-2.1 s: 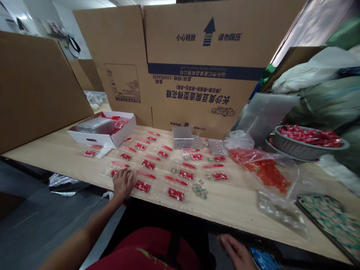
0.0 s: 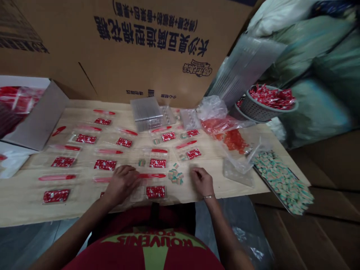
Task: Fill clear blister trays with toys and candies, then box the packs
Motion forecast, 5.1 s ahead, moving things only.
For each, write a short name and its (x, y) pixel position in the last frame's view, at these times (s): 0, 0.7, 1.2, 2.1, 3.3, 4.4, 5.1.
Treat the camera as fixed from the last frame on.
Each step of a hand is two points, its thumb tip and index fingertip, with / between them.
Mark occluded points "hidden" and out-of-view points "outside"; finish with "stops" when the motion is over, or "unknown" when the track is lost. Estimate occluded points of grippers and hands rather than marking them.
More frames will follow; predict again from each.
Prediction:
small green candy packet: hidden hidden hidden (188, 171) hidden (184, 157) (184, 157)
left hand: (141, 178)/(141, 173) (175, 162)/(176, 165) (172, 159)/(174, 159) (181, 167)/(185, 164) (177, 175)/(178, 175) (168, 167)/(169, 166) (172, 172)/(176, 173)
right hand: (191, 172)/(189, 171) (190, 172)/(188, 172) (177, 173)/(175, 171) (189, 173)/(185, 171) (180, 181)/(178, 181) (187, 157)/(184, 158) (188, 173)/(187, 174)

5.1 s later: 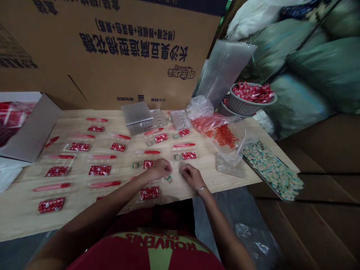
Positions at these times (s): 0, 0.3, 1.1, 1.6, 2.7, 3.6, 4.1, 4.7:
small green candy packet: hidden (183, 172) (170, 174) (179, 178) (167, 181) hidden hidden (135, 200)
left hand: (166, 173)/(170, 174) (168, 170)/(172, 171) (164, 176)/(167, 180) (166, 170)/(169, 172) (167, 177)/(167, 178) (128, 201)/(131, 199) (132, 196)/(134, 198) (166, 163)/(167, 166)
right hand: (181, 172)/(180, 173) (182, 175)/(180, 174) (171, 182)/(170, 180) (179, 179)/(176, 177) (166, 181)/(168, 180) (135, 203)/(132, 197) (179, 158)/(175, 157) (169, 166)/(167, 166)

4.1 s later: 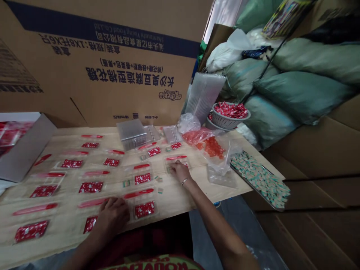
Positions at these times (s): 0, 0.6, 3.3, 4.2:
metal tray of green candy packets: (259, 178) (259, 178) (239, 213) (156, 180)
left hand: (124, 213)/(127, 215) (160, 176)/(161, 180) (131, 211)/(127, 207) (133, 196)/(133, 191)
right hand: (173, 170)/(169, 170) (163, 179)/(161, 179) (257, 238)/(255, 231) (163, 178)/(162, 178)

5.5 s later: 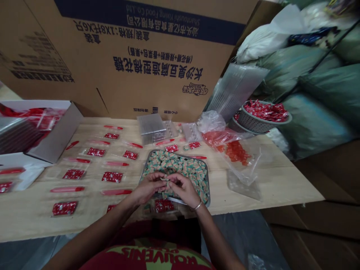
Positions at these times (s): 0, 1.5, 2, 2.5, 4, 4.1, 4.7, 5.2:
small green candy packet: (168, 182) (156, 177) (140, 182) (119, 155) stops
left hand: (168, 183)/(167, 179) (158, 179)/(157, 179) (143, 185)/(145, 175) (118, 164)/(116, 152) (156, 167)/(160, 169) (157, 168)/(160, 170) (165, 173)/(168, 174) (167, 178)/(165, 174)
right hand: (171, 183)/(167, 180) (160, 177)/(157, 177) (142, 184)/(141, 181) (122, 161)/(121, 161) (178, 166)/(173, 164) (173, 166)/(169, 165) (179, 176)/(176, 176) (174, 173)/(170, 173)

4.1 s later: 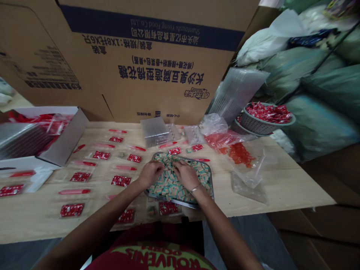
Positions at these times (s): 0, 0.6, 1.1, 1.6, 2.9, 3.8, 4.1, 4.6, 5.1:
small green candy packet: hidden hidden hidden (173, 175) (126, 181) hidden hidden (109, 184) (109, 184)
left hand: (160, 171)/(164, 173) (169, 176)/(171, 177) (171, 181)/(168, 177) (174, 177)/(173, 177) (126, 187)/(122, 172) (105, 182)/(108, 184) (105, 182)/(108, 183) (163, 174)/(162, 174) (175, 176)/(174, 178)
right hand: (177, 169)/(172, 168) (182, 179)/(180, 179) (177, 176)/(173, 176) (173, 178)/(174, 176) (127, 183)/(125, 182) (120, 183)/(118, 184) (179, 187)/(176, 189) (175, 189)/(173, 192) (187, 179)/(184, 178)

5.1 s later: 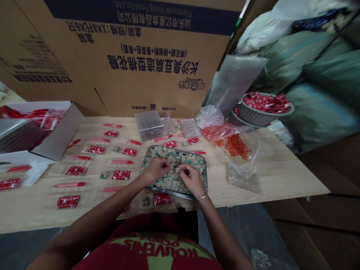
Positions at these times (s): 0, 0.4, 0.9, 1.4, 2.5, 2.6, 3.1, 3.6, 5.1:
small green candy packet: hidden hidden (178, 169) (177, 172) (85, 215) (85, 215) (87, 208) hidden (100, 208)
left hand: (169, 168)/(168, 170) (171, 164)/(173, 168) (172, 168)/(174, 170) (177, 170)/(173, 169) (86, 221)/(90, 213) (88, 220)/(93, 213) (94, 212)/(89, 206) (101, 207)/(100, 208) (168, 162)/(168, 163)
right hand: (180, 171)/(177, 170) (180, 175)/(178, 173) (178, 176)/(174, 175) (180, 171)/(179, 173) (99, 208)/(95, 211) (98, 212)/(94, 214) (89, 217)/(91, 207) (167, 183)/(164, 184) (178, 165)/(176, 165)

